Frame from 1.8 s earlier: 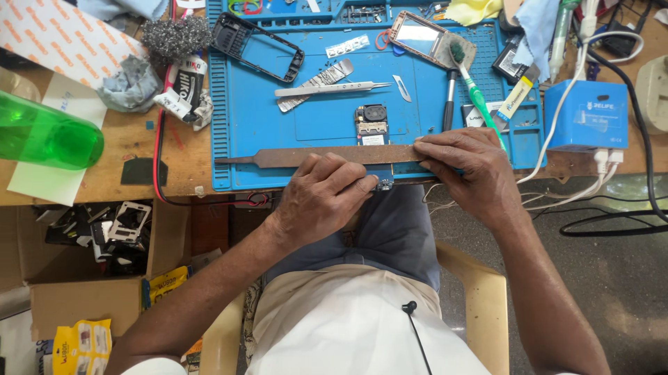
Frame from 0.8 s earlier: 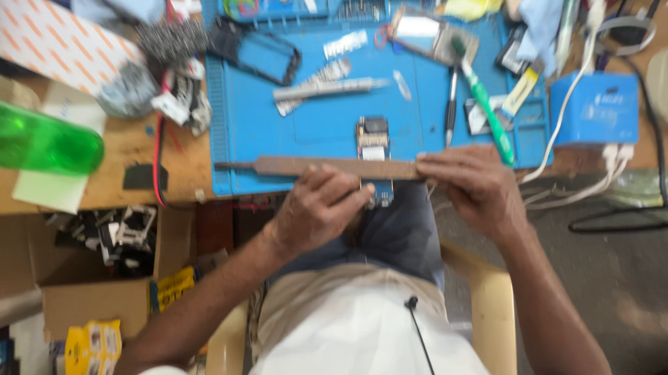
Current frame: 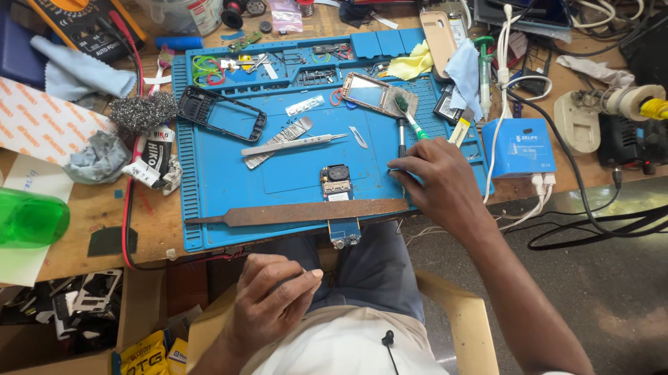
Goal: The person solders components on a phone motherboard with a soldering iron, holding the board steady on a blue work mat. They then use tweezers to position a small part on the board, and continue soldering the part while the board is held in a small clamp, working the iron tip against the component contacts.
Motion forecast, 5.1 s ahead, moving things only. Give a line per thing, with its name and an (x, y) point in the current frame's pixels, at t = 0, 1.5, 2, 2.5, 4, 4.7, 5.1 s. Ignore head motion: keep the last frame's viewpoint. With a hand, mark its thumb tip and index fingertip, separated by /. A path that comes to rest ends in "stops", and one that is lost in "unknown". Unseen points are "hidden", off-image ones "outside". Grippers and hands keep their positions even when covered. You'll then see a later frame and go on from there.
silver tweezers with perforated grip: (294, 144) (294, 144) (294, 144) (294, 144) (574, 155) (504, 163) (354, 121)
left hand: (317, 281)/(316, 274) (313, 288)/(314, 272) (342, 297)/(347, 282) (379, 320)/(384, 293) (361, 275)/(350, 255) (354, 268)/(346, 242) (356, 269)/(348, 240)

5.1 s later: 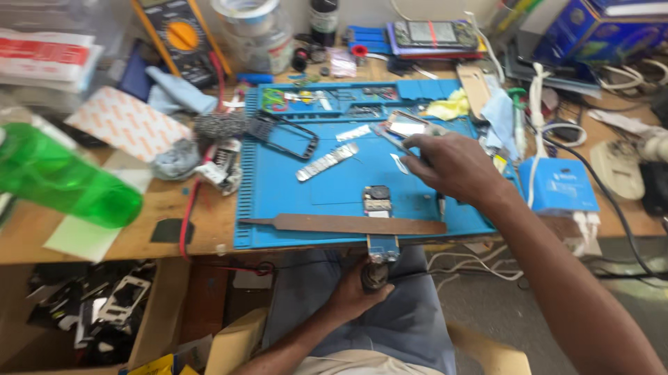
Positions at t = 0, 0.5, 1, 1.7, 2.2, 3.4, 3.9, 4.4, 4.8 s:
silver tweezers with perforated grip: (400, 146) (363, 141) stops
long plain steel tweezers: hidden hidden hidden hidden hidden hidden outside outside (538, 247)
light blue cloth: (498, 120) (498, 120) (495, 107) (478, 114) (460, 112) stops
right hand: (406, 159)/(409, 144) (500, 76)/(495, 71) (488, 128)/(515, 123) (478, 104)/(489, 87) (511, 93)/(500, 94) outside outside outside (542, 197)/(525, 201)

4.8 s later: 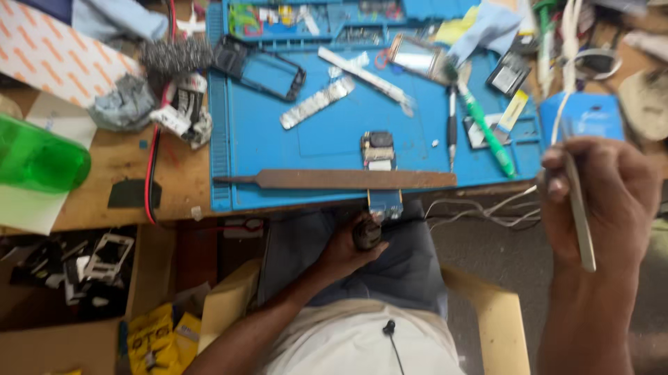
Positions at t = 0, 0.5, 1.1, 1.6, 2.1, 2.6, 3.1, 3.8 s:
hot air gun handle: (366, 233) (374, 233) (377, 232) (376, 229) (377, 229) stops
long plain steel tweezers: (578, 203) (590, 250) (533, 204) (539, 186) (521, 119) (450, 136) stops
left hand: (390, 247)/(377, 226) (394, 246)/(388, 221) (397, 245)/(392, 217) (396, 242)/(389, 215) (398, 241)/(388, 228) (398, 242)/(391, 218) stops
right hand: (594, 144)/(571, 150) (566, 240)/(559, 217) (497, 196)/(505, 184) (498, 180)/(502, 167) (488, 130)/(503, 109) (447, 146)/(450, 137) (444, 148)/(458, 139) (440, 155)/(454, 145)

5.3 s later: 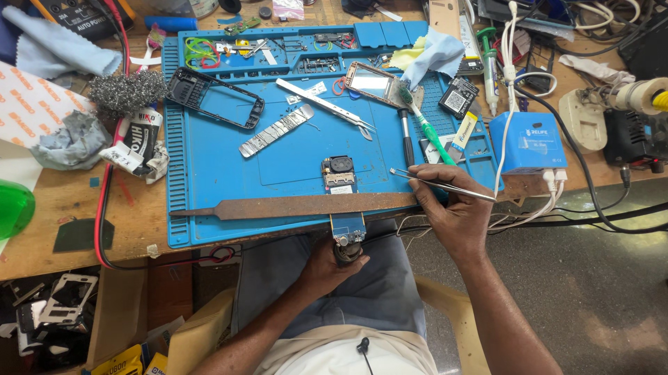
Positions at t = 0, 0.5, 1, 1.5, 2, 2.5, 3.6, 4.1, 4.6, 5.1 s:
long plain steel tweezers: (444, 185) (443, 186) (457, 188) (466, 193) (466, 200) (458, 225) (450, 241) (452, 242) (448, 243) (443, 245)
tiny metal connector part: (392, 171) (392, 170) (398, 174) (404, 177) (403, 187) (392, 215) (381, 241) (383, 242) (379, 244) (374, 248)
right hand: (414, 183)/(420, 174) (413, 182)/(418, 174) (423, 183)/(435, 178) (433, 187)/(454, 185) (433, 195)/(457, 193) (427, 222)/(449, 215) (419, 243)/(442, 227) (421, 245)/(446, 232) (417, 247)/(441, 233) (411, 250)/(435, 233)

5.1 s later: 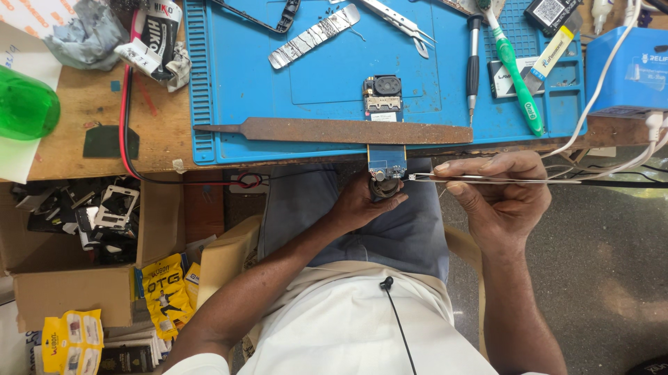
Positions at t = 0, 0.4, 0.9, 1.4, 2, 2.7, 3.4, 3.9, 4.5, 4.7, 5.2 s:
hot air gun handle: (385, 186) (386, 187) (382, 189) (352, 182) (352, 178) (381, 188) (384, 189) (385, 188) (385, 189) (385, 188) (351, 177)
long plain steel tweezers: (495, 180) (494, 180) (495, 182) (476, 183) (479, 180) (510, 184) (511, 184) (507, 183) (503, 184) (500, 184) (464, 178)
tiny metal connector part: (412, 177) (412, 177) (411, 179) (420, 186) (426, 184) (423, 177) (425, 179) (423, 179) stops
left hand: (405, 201)/(399, 182) (406, 202)/(399, 184) (399, 202)/(398, 179) (377, 193)/(377, 180) (388, 179)/(388, 167) (402, 204)/(397, 187) (405, 205)/(399, 189) (406, 204)/(398, 192) (404, 205)/(398, 194) (401, 204)/(398, 184) (387, 175)/(388, 166)
right hand: (454, 183)/(488, 166) (455, 185)/(488, 168) (453, 186)/(487, 167) (445, 194)/(465, 179) (457, 190)/(467, 172) (467, 186)/(500, 173) (467, 187)/(500, 174) (463, 186)/(499, 173) (460, 187)/(495, 171) (458, 187)/(493, 171) (445, 189)/(459, 179)

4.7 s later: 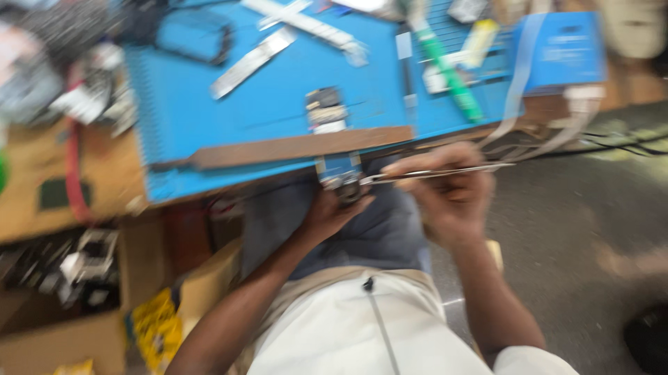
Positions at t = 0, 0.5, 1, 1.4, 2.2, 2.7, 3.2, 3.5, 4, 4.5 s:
hot air gun handle: (350, 191) (318, 184) (320, 185) (344, 193) (354, 192) stops
long plain steel tweezers: (440, 173) (404, 172) (411, 173) (450, 174) (436, 169) (436, 169) (433, 166) (431, 164) (447, 153) (432, 161)
tiny metal connector part: (366, 181) (361, 182) (366, 185) (374, 179) (364, 178) (363, 178) (361, 177) (361, 178) (378, 169) (364, 177)
left hand: (367, 203)/(361, 184) (354, 177)/(353, 168) (356, 172)/(355, 162) (366, 202)/(366, 188) (373, 203)/(364, 184) (375, 203)/(365, 184) (374, 201)/(364, 181) (375, 202)/(365, 181) (374, 202)/(363, 183) (375, 202)/(364, 173)
right hand: (405, 181)/(431, 161) (388, 186)/(399, 174) (395, 187)/(405, 175) (409, 182)/(431, 165) (402, 180)/(426, 161) (401, 180)/(425, 159) (399, 177)/(421, 156) (399, 176)/(420, 157) (414, 165)/(440, 145) (401, 171)/(425, 151)

